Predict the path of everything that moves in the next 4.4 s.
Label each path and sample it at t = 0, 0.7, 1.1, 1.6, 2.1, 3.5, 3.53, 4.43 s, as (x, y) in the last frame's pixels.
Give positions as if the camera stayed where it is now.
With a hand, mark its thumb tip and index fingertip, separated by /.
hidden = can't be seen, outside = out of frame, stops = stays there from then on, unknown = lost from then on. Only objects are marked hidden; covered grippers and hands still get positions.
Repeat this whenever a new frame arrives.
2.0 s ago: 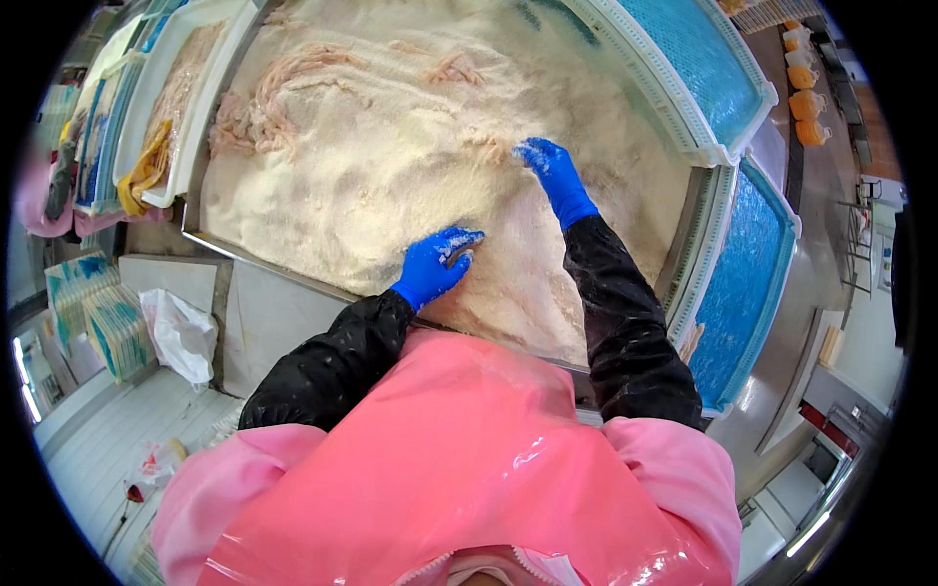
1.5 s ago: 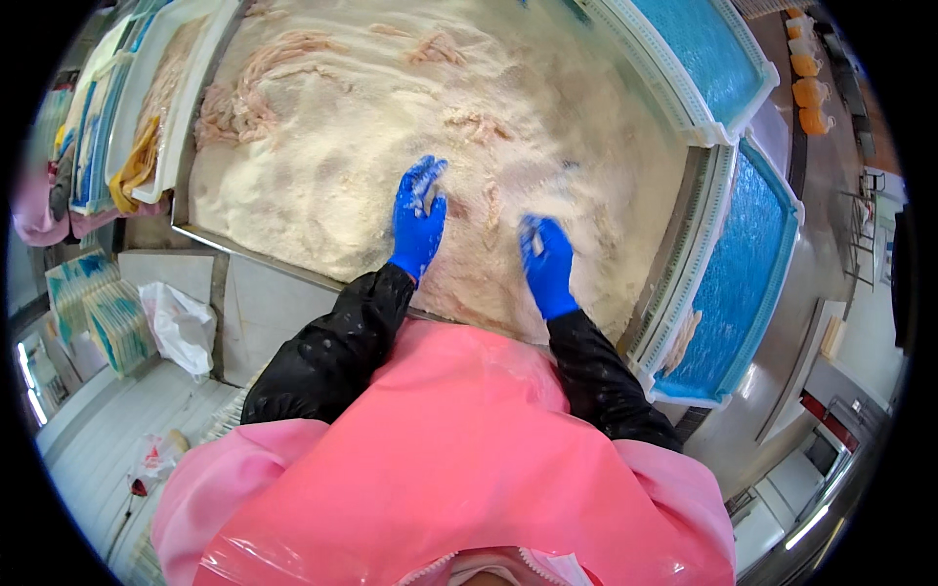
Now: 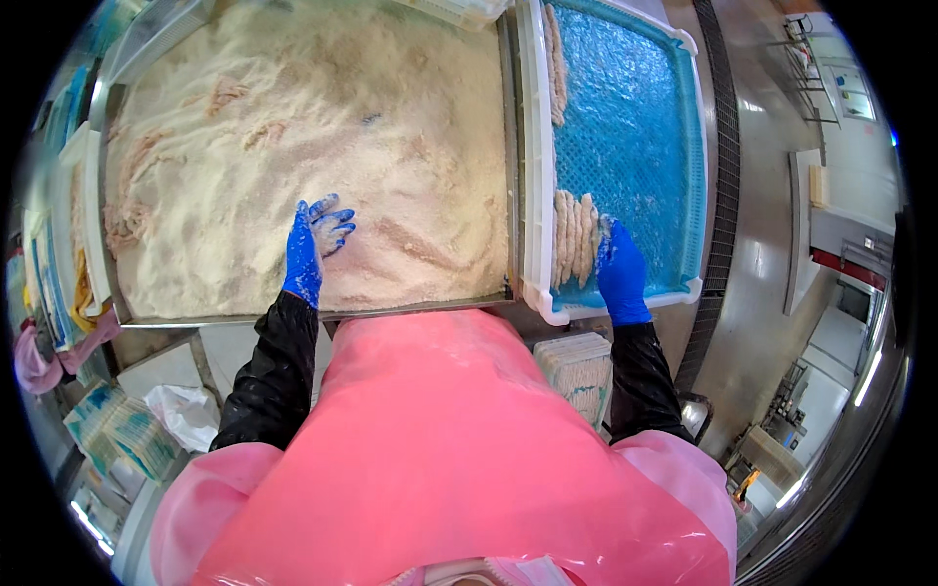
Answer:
flour-coated meat strip: hidden (275, 127) (293, 130) (311, 209) (294, 217) (271, 205) (273, 204) hidden
left hand: (303, 202)/(336, 198) (265, 232)/(282, 226) (273, 229)/(289, 225) (270, 229)/(266, 210) (264, 200)/(291, 184) (238, 200)/(255, 171) (239, 199)/(257, 170) (346, 198)/(355, 168)
right hand: (609, 236)/(611, 217) (350, 167)/(349, 146) (314, 121)/(323, 112) (334, 221)/(332, 201) (293, 201)/(290, 170) (295, 208)/(296, 190) (284, 215)/(284, 195) (367, 207)/(358, 156)

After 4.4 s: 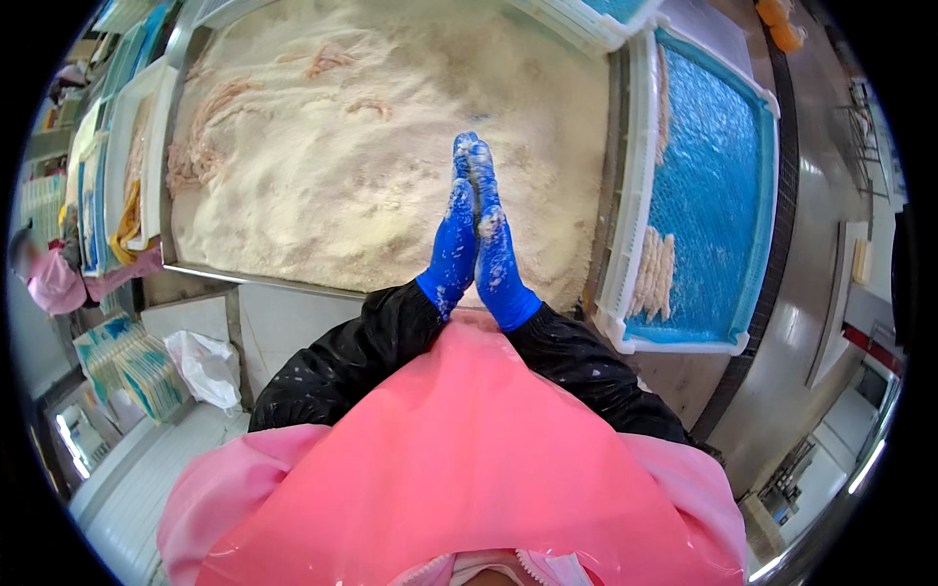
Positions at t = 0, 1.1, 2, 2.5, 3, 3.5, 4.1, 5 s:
flour-coated meat strip: (371, 105) (371, 105) (371, 105) (371, 105) (412, 189) (369, 192) (328, 190) (325, 180)
small meat piece: hidden hidden hidden hidden (350, 105) (350, 105) (369, 108) (352, 160)
left hand: (458, 190)/(466, 163) (501, 192)/(481, 153) (417, 264)/(424, 216) (362, 214)/(367, 195) (353, 204)/(354, 181) (343, 162)/(378, 154) (338, 189)/(343, 171) (296, 170)/(322, 143)
right hand: (487, 205)/(479, 152) (689, 176)/(672, 149) (529, 155)/(530, 126) (406, 119)/(417, 107) (433, 212)/(436, 202) (379, 173)/(380, 141) (391, 98)/(389, 96) (366, 170)/(365, 155)

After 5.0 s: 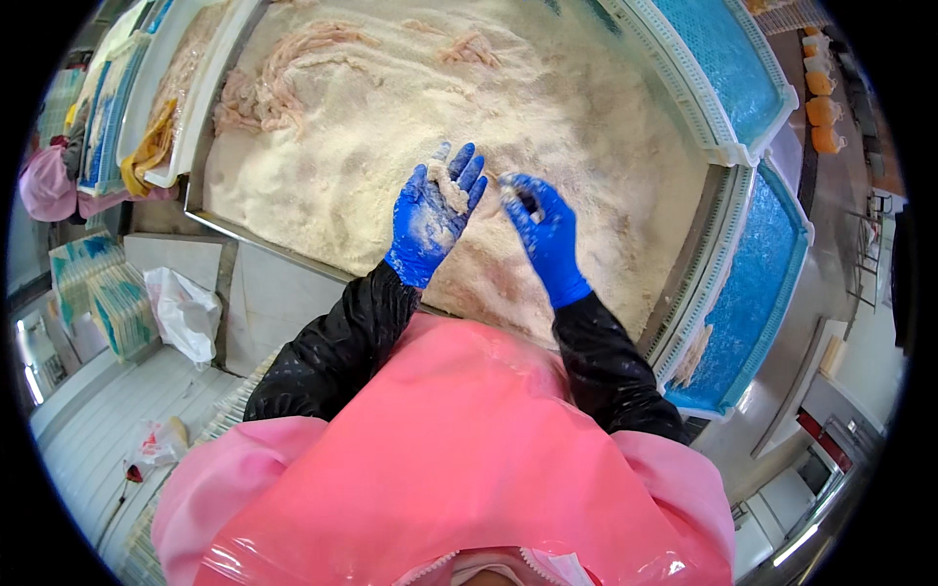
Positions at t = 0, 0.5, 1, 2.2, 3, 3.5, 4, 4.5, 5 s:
flour-coated meat strip: (448, 188) (474, 219) hidden (466, 226) (637, 315) (710, 360) (723, 381) (703, 359) (703, 359)
small meat piece: (506, 188) (486, 215) hidden hidden hidden hidden hidden hidden hidden
left hand: (422, 166)/(454, 144) (468, 185)/(473, 155) (482, 198)/(482, 167) (459, 173)/(472, 148) (623, 258)/(625, 219) (717, 354)/(728, 331) (665, 393)/(670, 389) (656, 325)/(667, 308) (532, 302)/(558, 281)
right hand: (506, 198)/(509, 182) (487, 221)/(499, 212) (488, 220)/(496, 178) (479, 240)/(482, 235) (639, 287)/(648, 233) (727, 360)/(723, 326) (739, 387)/(738, 357) (713, 361)/(713, 336) (699, 334)/(708, 301)

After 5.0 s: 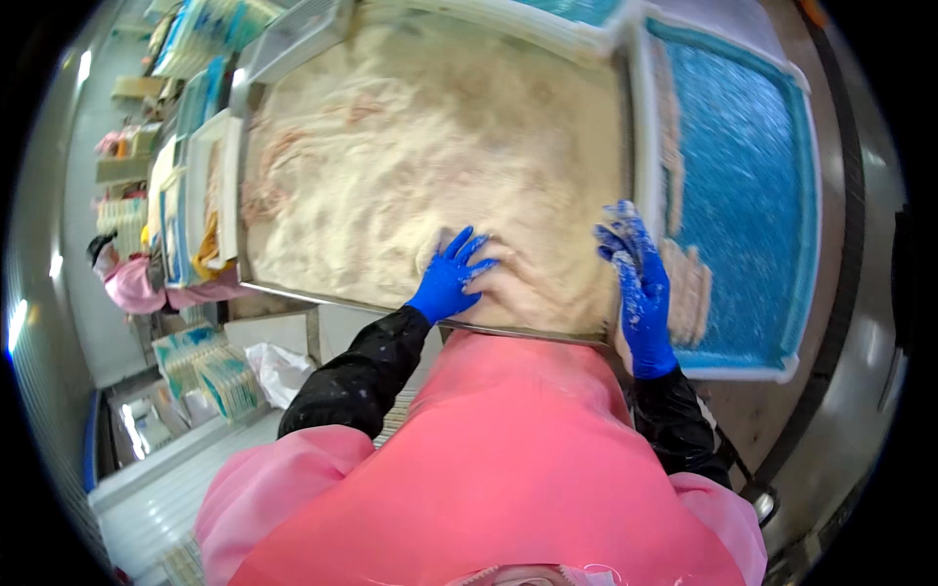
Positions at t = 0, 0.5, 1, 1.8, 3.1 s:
long pink meat strip: hidden hidden hidden (344, 114) (390, 142)
left hand: (482, 287)/(498, 260) (370, 240)/(367, 218) (413, 197)/(411, 166) (360, 206)/(378, 192) (365, 216)/(371, 200)
right hand: (619, 253)/(625, 209) (395, 199)/(385, 162) (439, 157)/(434, 138) (375, 207)/(379, 196) (410, 177)/(419, 177)

